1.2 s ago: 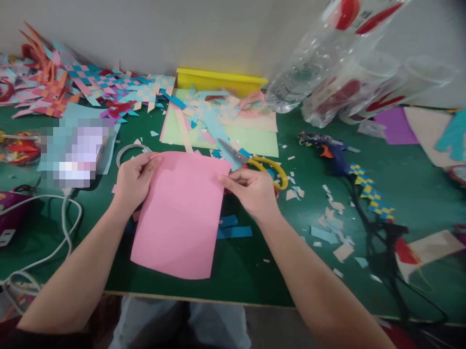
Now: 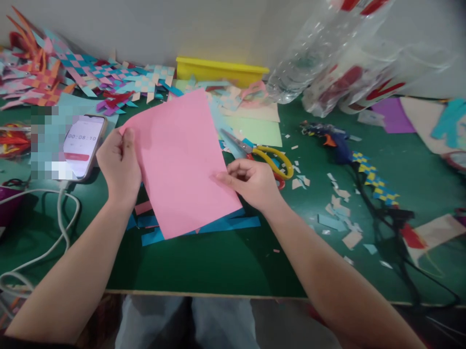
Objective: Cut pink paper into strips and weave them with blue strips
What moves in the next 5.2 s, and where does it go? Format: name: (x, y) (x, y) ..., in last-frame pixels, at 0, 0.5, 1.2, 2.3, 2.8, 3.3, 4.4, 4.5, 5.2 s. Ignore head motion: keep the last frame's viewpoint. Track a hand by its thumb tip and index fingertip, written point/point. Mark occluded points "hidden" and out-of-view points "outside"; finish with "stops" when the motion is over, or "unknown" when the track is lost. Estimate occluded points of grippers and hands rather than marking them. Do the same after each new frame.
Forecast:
pink paper sheet: (183, 162) (195, 125) (200, 121) (211, 174) (202, 178) (168, 208) (164, 204) stops
scissors with red and yellow handles: (256, 153) (256, 153) (256, 153) (256, 153) (256, 153) (251, 154) (278, 188) (276, 198) (274, 201)
left hand: (126, 130)/(120, 159) (162, 141)/(156, 132) (175, 156)/(162, 171) (186, 173)/(172, 187) (177, 178)/(168, 182) (150, 175)/(158, 172) (196, 190)/(203, 173) (199, 194)/(208, 176) (207, 201)/(218, 190)
right hand: (214, 176)/(223, 181) (236, 158)/(236, 166) (238, 159)/(237, 172) (236, 163)/(244, 165) (278, 139)/(267, 166) (253, 166)/(263, 157) (284, 207)/(277, 180) (286, 215)/(274, 186) (291, 218)/(273, 190)

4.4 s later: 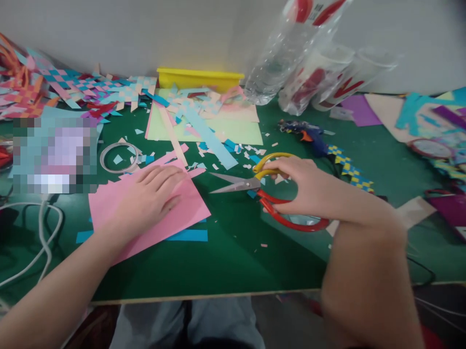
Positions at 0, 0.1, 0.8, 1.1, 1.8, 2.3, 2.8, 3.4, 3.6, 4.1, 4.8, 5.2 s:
pink paper sheet: (149, 209) (150, 210) (149, 209) (150, 209) (150, 210) (150, 211) (151, 210) (156, 206) (167, 196) (169, 191) stops
scissors with red and yellow handles: (259, 185) (259, 195) (258, 198) (252, 204) (241, 209) (229, 213) (224, 218) (228, 219) (234, 209) (234, 205) (228, 208) (223, 210)
left hand: (180, 194)/(187, 176) (184, 197)/(192, 179) (191, 203)/(202, 192) (193, 204)/(203, 193) (186, 201)/(203, 201) (182, 198)/(204, 199) (183, 199)/(205, 197) (186, 195)/(206, 190) (197, 184)/(214, 180) (185, 187)/(204, 180) stops
right hand: (267, 204)/(258, 178) (270, 211)/(257, 184) (274, 213)/(256, 188) (269, 216)/(249, 194) (259, 216)/(238, 200) (242, 222)/(225, 203) (234, 228)/(223, 208) (237, 228)/(227, 212) (244, 218)/(235, 202) (242, 215)/(236, 200) (237, 218)/(231, 203) (232, 222)/(225, 205)

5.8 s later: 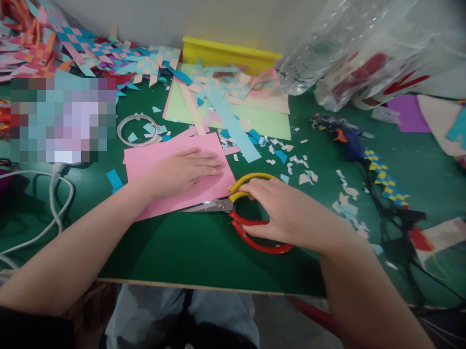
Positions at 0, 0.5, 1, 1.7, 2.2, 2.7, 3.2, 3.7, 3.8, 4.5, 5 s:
pink paper sheet: (181, 176) (181, 176) (182, 176) (184, 175) (187, 173) (200, 167) stops
scissors with red and yellow handles: (232, 206) (227, 207) (224, 207) (214, 209) (218, 210) (237, 204) (227, 202) (221, 203) (219, 203) (209, 205) (212, 217)
left hand: (197, 175)/(221, 172) (199, 174)/(222, 171) (200, 174)/(222, 171) (207, 175)/(223, 169) (212, 172)/(227, 169) (218, 169)/(224, 168) (213, 169)/(227, 164) stops
right hand: (241, 222)/(235, 199) (236, 221)/(231, 201) (232, 222)/(226, 198) (224, 221)/(219, 198) (228, 222)/(220, 201) (246, 214)/(237, 196) (234, 216)/(230, 190) (228, 215)/(226, 190) (227, 216)/(224, 191) (216, 217)/(215, 194) (226, 225)/(214, 203)

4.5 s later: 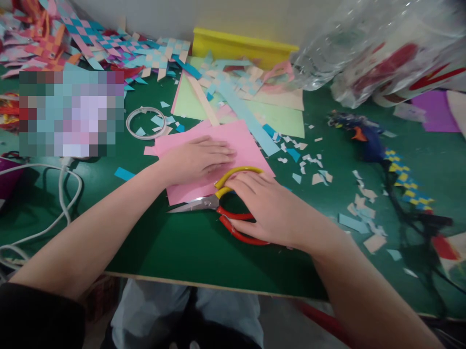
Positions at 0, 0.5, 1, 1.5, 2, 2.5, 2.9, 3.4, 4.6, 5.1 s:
pink paper sheet: (211, 163) (211, 163) (212, 162) (213, 152) (212, 141) (231, 104) (214, 76) (208, 140) (265, 133) (287, 119)
scissors with red and yellow handles: (218, 203) (221, 215) (303, 140) (297, 140) (297, 140) (297, 139) (315, 148) stops
left hand: (222, 167)/(235, 161) (221, 165)/(235, 162) (215, 184)/(216, 148) (208, 184)/(212, 180) (206, 167)/(194, 171) (200, 133)/(188, 138) (156, 109)/(156, 124) (184, 148)/(192, 140) (225, 184)/(221, 185) (225, 182)/(213, 190)
right hand: (225, 215)/(224, 191) (235, 223)/(223, 201) (290, 160)/(315, 142) (309, 144)/(313, 135) (297, 147)/(290, 137) (297, 148)/(292, 127) (280, 158)/(257, 127) (233, 168)/(221, 114) (263, 141)/(257, 143) (241, 156)/(243, 160)

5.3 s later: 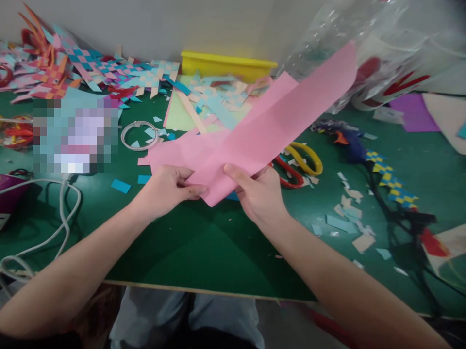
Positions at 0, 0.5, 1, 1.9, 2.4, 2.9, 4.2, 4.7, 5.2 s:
pink paper sheet: (262, 131) (264, 127) (263, 127) (262, 103) (239, 82) (222, 89) (263, 127) (248, 148) (212, 156)
left hand: (212, 191)/(202, 197) (210, 192)/(206, 195) (210, 193)/(210, 191) (207, 185)/(202, 186) (207, 174)/(200, 175) (202, 171)/(198, 169) (214, 200)/(210, 193) (208, 201)/(203, 200) (173, 181)/(174, 176)
right hand: (224, 167)/(227, 169) (223, 167)/(227, 168) (223, 168)/(226, 168) (212, 177)/(217, 176) (206, 180)/(214, 192) (205, 184)/(217, 197) (221, 170)/(234, 185) (277, 128)/(280, 158) (259, 137)/(265, 151)

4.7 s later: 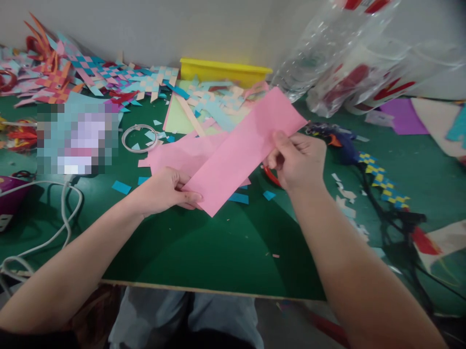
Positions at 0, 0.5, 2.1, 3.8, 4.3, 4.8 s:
pink paper sheet: (244, 150) (211, 158) (180, 194) (161, 186) (154, 181) (169, 185)
scissors with red and yellow handles: (272, 170) (272, 170) (274, 150) (278, 153) (252, 185) (254, 191)
left hand: (206, 201)/(202, 200) (173, 182)/(173, 177) (225, 202)/(233, 183) (192, 185)/(199, 161) (178, 166)/(191, 152) (186, 165)/(201, 153)
right hand: (272, 132)/(275, 160) (255, 139)/(261, 153) (271, 166)/(276, 160) (272, 170)/(283, 150) (254, 202)/(254, 176) (262, 202)/(255, 183)

